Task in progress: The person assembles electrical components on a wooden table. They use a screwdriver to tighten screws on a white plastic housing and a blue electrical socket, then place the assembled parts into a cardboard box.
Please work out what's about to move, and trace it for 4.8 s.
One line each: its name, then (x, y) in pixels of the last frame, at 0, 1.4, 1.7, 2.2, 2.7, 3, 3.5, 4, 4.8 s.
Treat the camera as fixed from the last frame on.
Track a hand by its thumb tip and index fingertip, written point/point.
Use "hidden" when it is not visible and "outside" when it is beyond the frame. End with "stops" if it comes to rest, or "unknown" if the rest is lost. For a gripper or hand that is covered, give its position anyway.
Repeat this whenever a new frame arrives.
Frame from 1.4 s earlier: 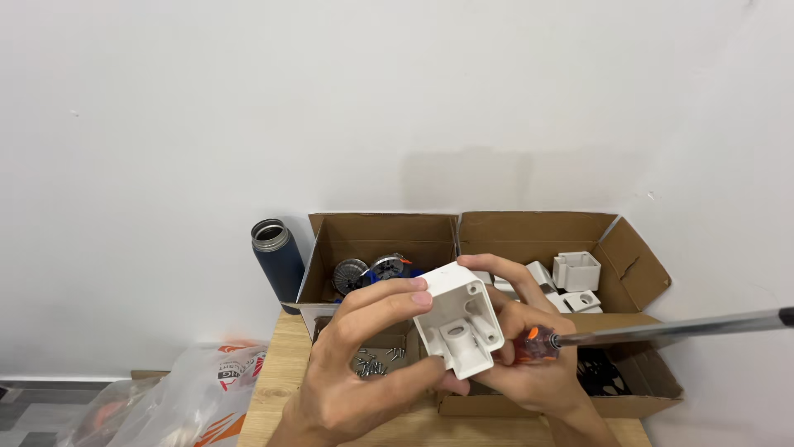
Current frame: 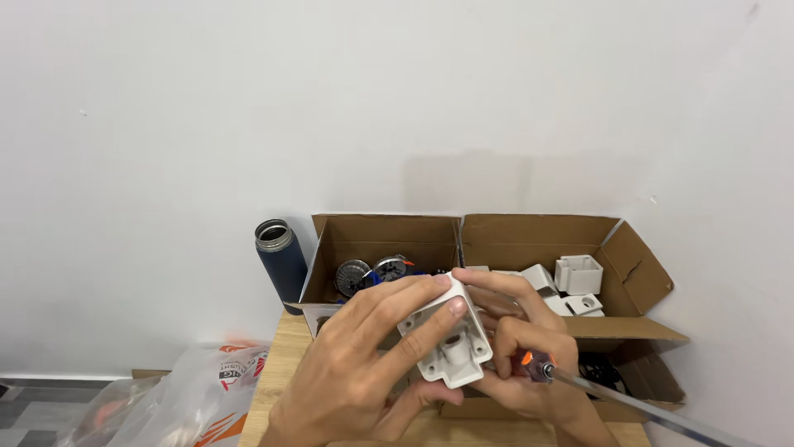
white plastic housing: (448, 333) (460, 347) (463, 352) (469, 360) (467, 361) (466, 360) (410, 306) (453, 307) (479, 262)
orange-handled screwdriver: (595, 391) (622, 387) (624, 392) (623, 387) (621, 384) (625, 383) (631, 354) (782, 390) outside
left hand: (464, 385)/(458, 306) (453, 382)/(440, 331) (457, 395)/(443, 330) (457, 403)/(444, 335) (456, 399)/(439, 342) (464, 399)/(438, 344) (416, 345)/(390, 320) (445, 324)/(460, 282) (484, 299)/(481, 299)
right hand: (455, 359)/(506, 376) (470, 352)/(513, 366) (469, 353)/(508, 368) (470, 358)/(501, 369) (469, 360)/(505, 370) (470, 357)/(505, 368) (499, 325)/(523, 351) (791, 391)/(690, 392) outside/(792, 427)

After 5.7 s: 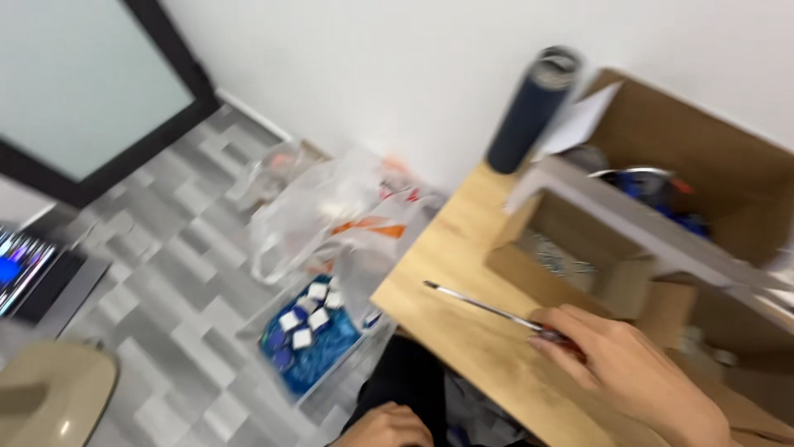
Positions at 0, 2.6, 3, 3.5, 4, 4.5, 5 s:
orange-handled screwdriver: (521, 322) (576, 316) stops
white housing with blue socket: hidden (349, 276) (342, 229) (676, 429) (685, 446) (670, 436) (675, 437)
left hand: (428, 446)/(429, 444) (361, 275)/(345, 271) (348, 244)/(343, 226) outside/(682, 397) outside/(688, 417) outside/(676, 404) outside/(674, 405)

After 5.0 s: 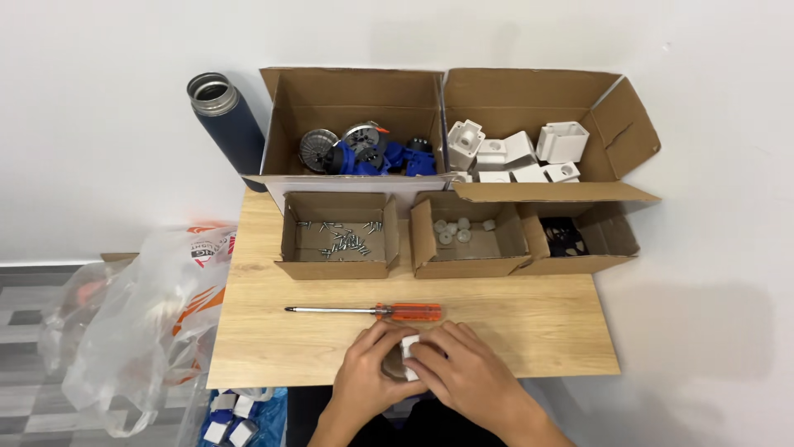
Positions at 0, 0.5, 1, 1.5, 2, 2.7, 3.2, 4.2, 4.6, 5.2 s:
orange-handled screwdriver: (366, 310) (366, 310) (366, 310) (366, 310) (366, 310) (366, 310) (366, 310) (366, 310) (368, 317) (460, 340)
white housing with blue socket: (418, 356) (419, 355) (426, 355) (421, 352) (427, 353) (429, 355) (427, 355) (429, 352) (349, 330) (328, 321)
small translucent white plug cap: hidden hidden hidden hidden (452, 361) (471, 334) (484, 314) (491, 241) stops
left hand: (428, 368)/(416, 333) (435, 369)/(419, 330) (434, 368)/(416, 334) (439, 375)/(417, 330) (442, 381)/(419, 328) (443, 382)/(419, 327) (443, 381)/(418, 328) (439, 379)/(423, 326) (354, 350)/(349, 312) (362, 335)/(341, 304)
right hand: (407, 360)/(415, 358) (412, 361)/(424, 356) (420, 360)/(410, 348) (429, 358)/(413, 351) (450, 353)/(448, 338) (457, 339)/(448, 317) (467, 311)/(485, 281) (478, 266)/(470, 257) (402, 323)/(399, 296) (480, 343)/(473, 322)

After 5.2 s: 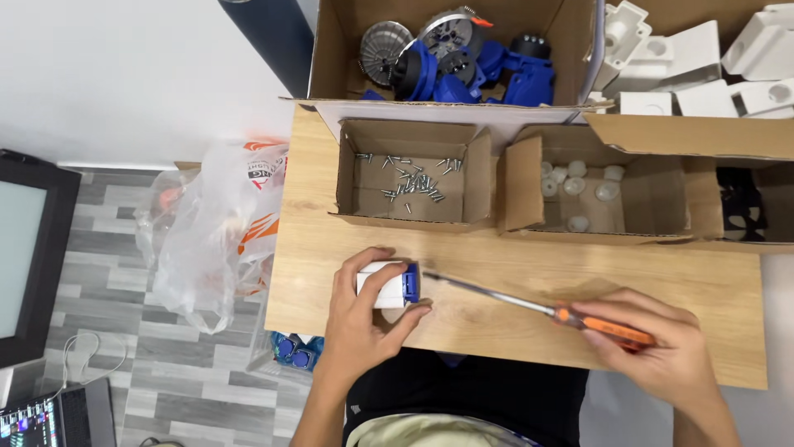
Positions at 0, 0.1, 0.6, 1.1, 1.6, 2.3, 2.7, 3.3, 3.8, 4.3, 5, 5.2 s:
orange-handled screwdriver: (542, 309) (538, 325) (524, 327) (522, 329) (524, 320) (527, 313) stops
right hand: (578, 332)/(573, 304) (576, 343)/(571, 317) (566, 348)/(555, 321) (570, 336)/(543, 325) (563, 344)/(552, 309) (570, 336)/(568, 312) (577, 328)/(567, 304) (581, 302)/(559, 315) (575, 328)/(584, 323) (573, 325)/(567, 297) (579, 327)/(570, 299) (584, 333)/(589, 332)

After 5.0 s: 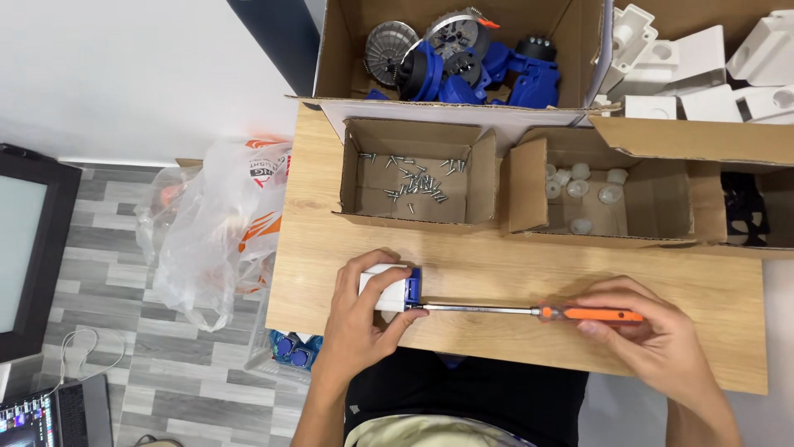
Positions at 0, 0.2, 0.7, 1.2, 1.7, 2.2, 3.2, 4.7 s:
orange-handled screwdriver: (531, 310) (532, 310) (531, 315) (532, 316) (536, 315) (537, 314) (568, 303) (547, 296)
left hand: (426, 308)/(407, 271) (425, 308)/(407, 270) (426, 308)/(408, 271) (426, 309)/(408, 271) (426, 309)/(408, 272) (427, 309)/(407, 271) (406, 273)/(402, 268) (429, 305)/(419, 274)
right hand: (582, 331)/(574, 302) (587, 336)/(592, 336) (588, 318)/(573, 310) (592, 320)/(575, 299) (592, 341)/(592, 326) (591, 331)/(581, 308) (639, 332)/(649, 327) (631, 304)/(618, 296)

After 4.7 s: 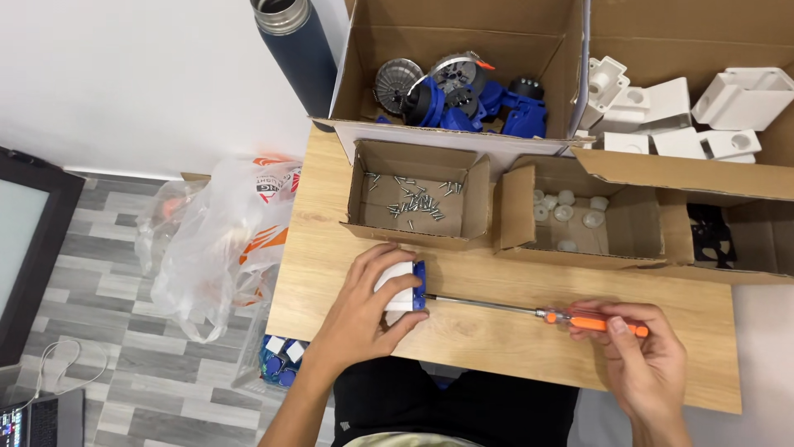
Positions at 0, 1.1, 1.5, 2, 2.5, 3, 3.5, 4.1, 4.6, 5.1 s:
right hand: (613, 320)/(602, 313) (579, 337)/(583, 328) (575, 322)/(563, 304) (566, 324)/(561, 295) (575, 329)/(581, 325) (575, 314)/(561, 309) (589, 309)/(569, 291) (579, 331)/(586, 321) (574, 329)/(565, 309) (582, 304)/(562, 301)

